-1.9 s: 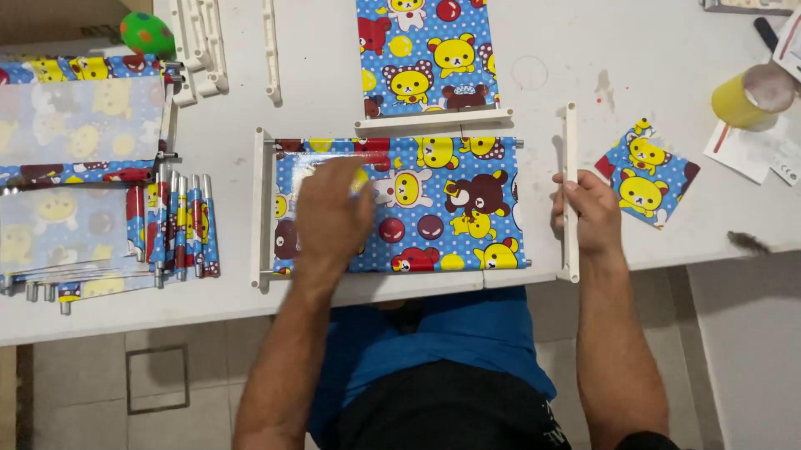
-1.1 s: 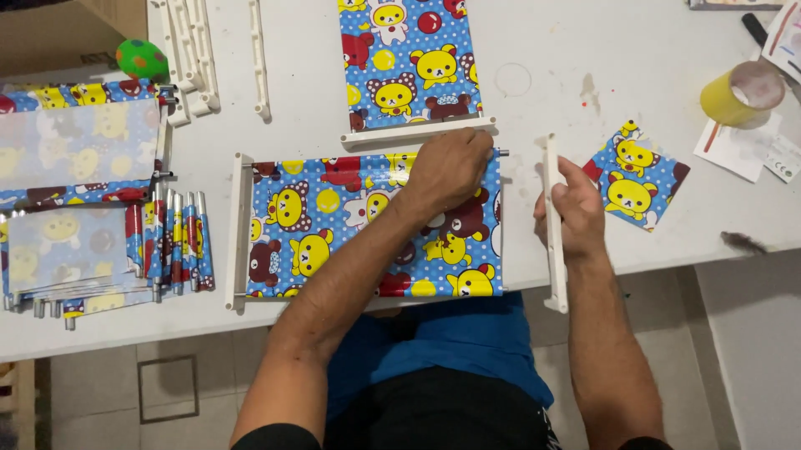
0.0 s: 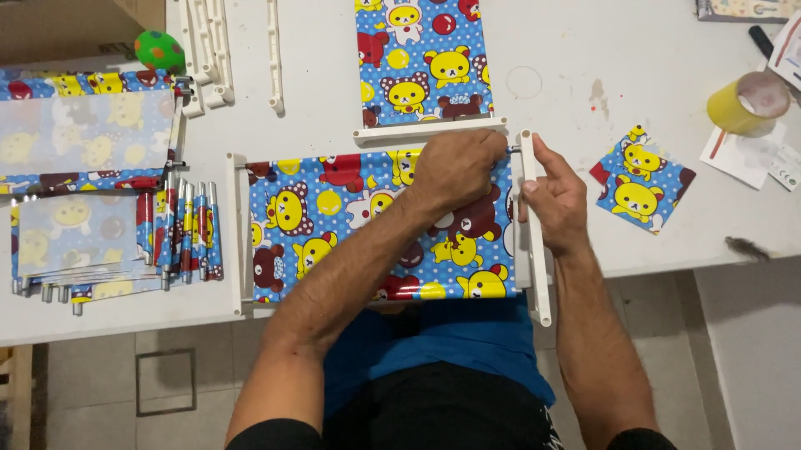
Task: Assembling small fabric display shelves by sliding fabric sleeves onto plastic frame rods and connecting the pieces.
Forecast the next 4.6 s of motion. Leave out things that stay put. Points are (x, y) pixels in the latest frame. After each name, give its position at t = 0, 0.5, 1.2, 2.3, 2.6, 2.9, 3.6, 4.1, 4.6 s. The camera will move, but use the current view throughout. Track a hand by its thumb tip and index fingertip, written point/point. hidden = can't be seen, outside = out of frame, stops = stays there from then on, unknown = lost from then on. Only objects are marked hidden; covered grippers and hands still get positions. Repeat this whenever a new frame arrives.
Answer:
blue cartoon fabric shelf panel: (379, 226) (373, 210) (373, 208) (366, 224) (372, 217) (390, 191) (429, 194) (426, 196) (414, 196)
white plastic side bracket: (534, 229) (511, 195) (507, 181) (492, 177) (503, 182) (521, 183) (568, 181) (561, 183) (554, 182)
left hand: (489, 144)/(494, 159) (477, 128)/(480, 131) (498, 250)/(511, 242) (507, 243)/(503, 244) (515, 248)/(510, 246) (502, 258)/(511, 247) (292, 213)/(280, 198) (286, 215)/(279, 200) (283, 214)/(277, 198)
right hand: (528, 186)/(533, 135) (490, 183)/(516, 113) (513, 255)/(528, 233) (519, 259)/(530, 229) (523, 258)/(533, 214) (509, 260)/(531, 192) (539, 236)/(541, 204) (539, 237)/(542, 214) (538, 228)/(540, 201)

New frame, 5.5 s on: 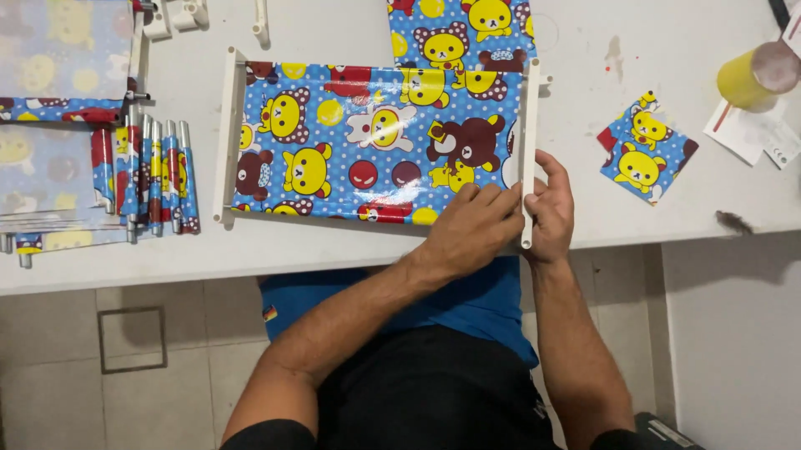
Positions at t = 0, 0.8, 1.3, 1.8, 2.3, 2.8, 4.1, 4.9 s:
blue cartoon fabric shelf panel: (378, 141) (413, 112) (417, 108) (410, 106) (407, 111) (407, 138) (366, 140) (371, 241)
white plastic side bracket: (529, 153) (561, 145) (562, 146) (553, 144) (553, 138) (574, 135) (658, 146) (591, 207)
left hand: (516, 215)/(521, 212) (523, 232)/(533, 219) (528, 222)/(527, 218) (531, 213)/(514, 221) (458, 183)/(446, 153) (269, 138)/(270, 141) (2, 185)/(127, 70) (152, 229)/(207, 186)
right hand: (528, 196)/(537, 148) (547, 187)/(554, 151) (549, 185)/(559, 149) (542, 181)/(555, 151) (535, 173)/(536, 147) (555, 169)/(545, 146) (759, 133)/(655, 67) (691, 177)/(638, 159)

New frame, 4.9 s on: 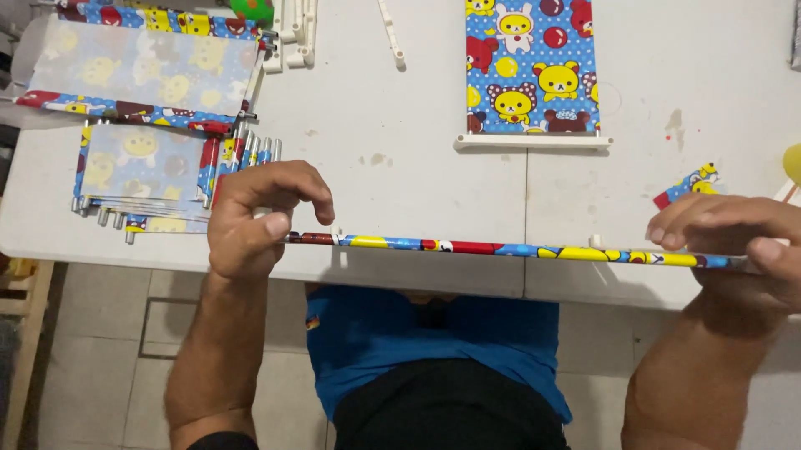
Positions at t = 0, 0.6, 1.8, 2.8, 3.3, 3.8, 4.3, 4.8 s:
blue cartoon fabric shelf panel: (501, 249) (505, 238) (488, 190) (537, 30) (517, 30) stops
white plastic side bracket: (670, 252) (663, 240) (683, 183) (544, 120) (522, 121) stops
left hand: (286, 225)/(324, 198) (303, 219)/(341, 178) (285, 184)/(346, 186) (389, 231)/(389, 220) (392, 229)/(394, 219) (392, 231)/(392, 219) (314, 178)/(308, 165) (186, 136)/(201, 130)
right hand: (755, 249)/(702, 225) (754, 228)/(708, 204) (650, 213)/(641, 186) (529, 103)/(544, 95) (556, 165)/(551, 169) (518, 126)/(513, 127) (462, 251)/(465, 243) (447, 240)/(454, 235)

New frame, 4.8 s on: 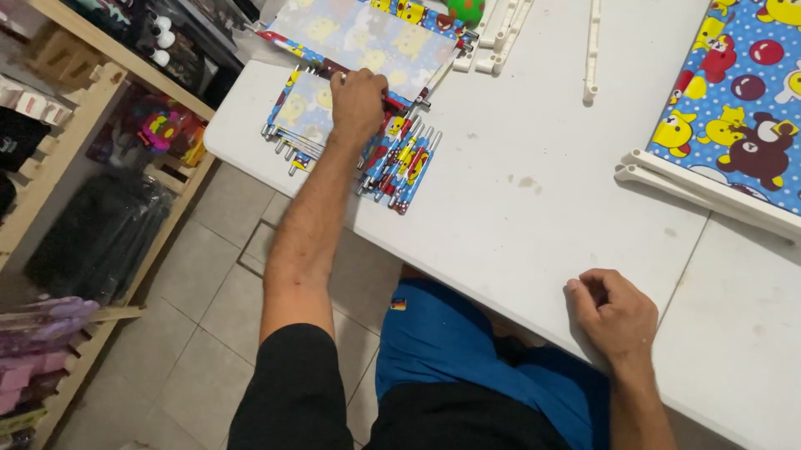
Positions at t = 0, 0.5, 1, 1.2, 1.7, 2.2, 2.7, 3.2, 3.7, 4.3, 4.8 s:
blue cartoon fabric sleeve with rods: (363, 44) (367, 47) (518, 177) (564, 202) (592, 251) (606, 253) (595, 244) (595, 244) (595, 244) (574, 248) (577, 246)
white plastic side bracket: (592, 46) (592, 46) (592, 46) (592, 46) (592, 46) (592, 46) (601, 31) (585, 157) (780, 345) (794, 343) (783, 332)
left hand: (370, 97)/(383, 96) (405, 34)/(405, 25) (625, 191)/(687, 186) (689, 184)/(760, 179) (705, 220)/(771, 205) (597, 128)/(605, 96) (596, 101)/(589, 94) (527, 242)/(530, 220) (554, 283)/(559, 262) (494, 165)/(456, 132) (504, 166)/(468, 119)
right hand: (575, 284)/(583, 281) (576, 285)/(583, 281) (584, 300)/(628, 254) (604, 295)/(620, 283) (673, 343)/(721, 328) (692, 353)/(714, 347) (689, 352)/(713, 345) (702, 351)/(716, 345) (700, 326)/(686, 312) (749, 326)/(731, 322) (732, 319)/(720, 313)

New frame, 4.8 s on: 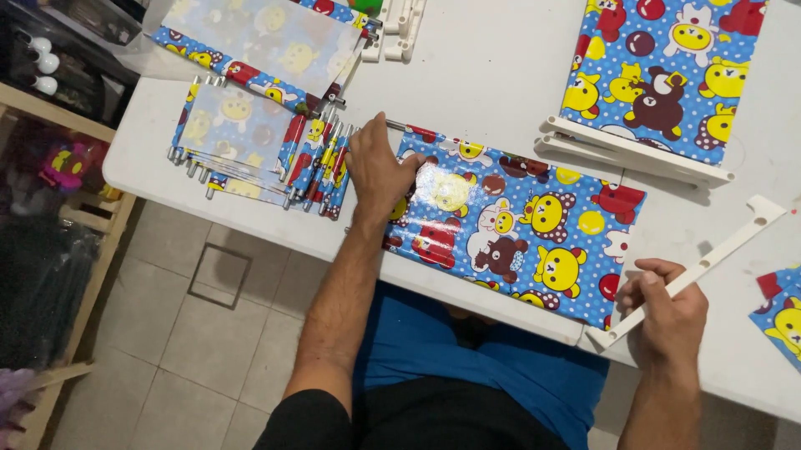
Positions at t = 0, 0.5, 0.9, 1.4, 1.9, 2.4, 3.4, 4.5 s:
blue cartoon fabric sleeve with rods: (507, 225) (509, 225) (503, 223) (486, 227) (483, 227) stops
white plastic side bracket: (691, 275) (698, 274) (698, 280) (710, 286) (674, 282) (668, 299) (646, 291) (632, 291)
left hand: (426, 156)/(381, 115) (422, 157)/(401, 119) (562, 202)/(583, 169) (649, 216)/(654, 213) (648, 223)/(654, 223) (640, 224)/(645, 217) (622, 215)/(630, 214) (627, 209)/(629, 214)
right hand: (649, 271)/(640, 266) (653, 270)/(646, 266) (675, 274)/(705, 251) (728, 285)/(725, 249) (684, 275)/(694, 244) (653, 281)/(688, 233) (651, 246)/(664, 210) (634, 248)/(650, 215)

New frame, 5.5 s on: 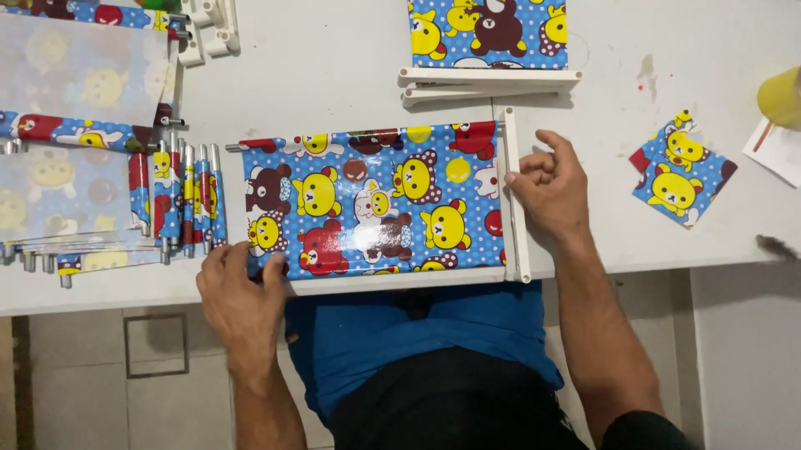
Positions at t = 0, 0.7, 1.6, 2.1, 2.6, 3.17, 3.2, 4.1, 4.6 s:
blue cartoon fabric sleeve with rods: (373, 202) (370, 199) (381, 197) (400, 194) (394, 195) (387, 192) stops
white plastic side bracket: (516, 194) (516, 188) (524, 190) (542, 190) (539, 190) (535, 185) stops
left hand: (279, 256)/(249, 245) (252, 278)/(222, 272) (231, 275)/(220, 269) (276, 262)/(241, 250) (253, 261)/(235, 252) (266, 259)/(229, 247) (270, 259)/(230, 247) (265, 256)/(230, 248) (281, 249)/(262, 244)
right hand: (509, 180)/(536, 134) (508, 199)/(522, 168) (514, 200)/(523, 165) (524, 210)/(540, 167) (526, 212)/(540, 168) (516, 248)/(540, 168) (517, 248)/(540, 169) (518, 258)/(540, 172) (522, 248)/(545, 175)

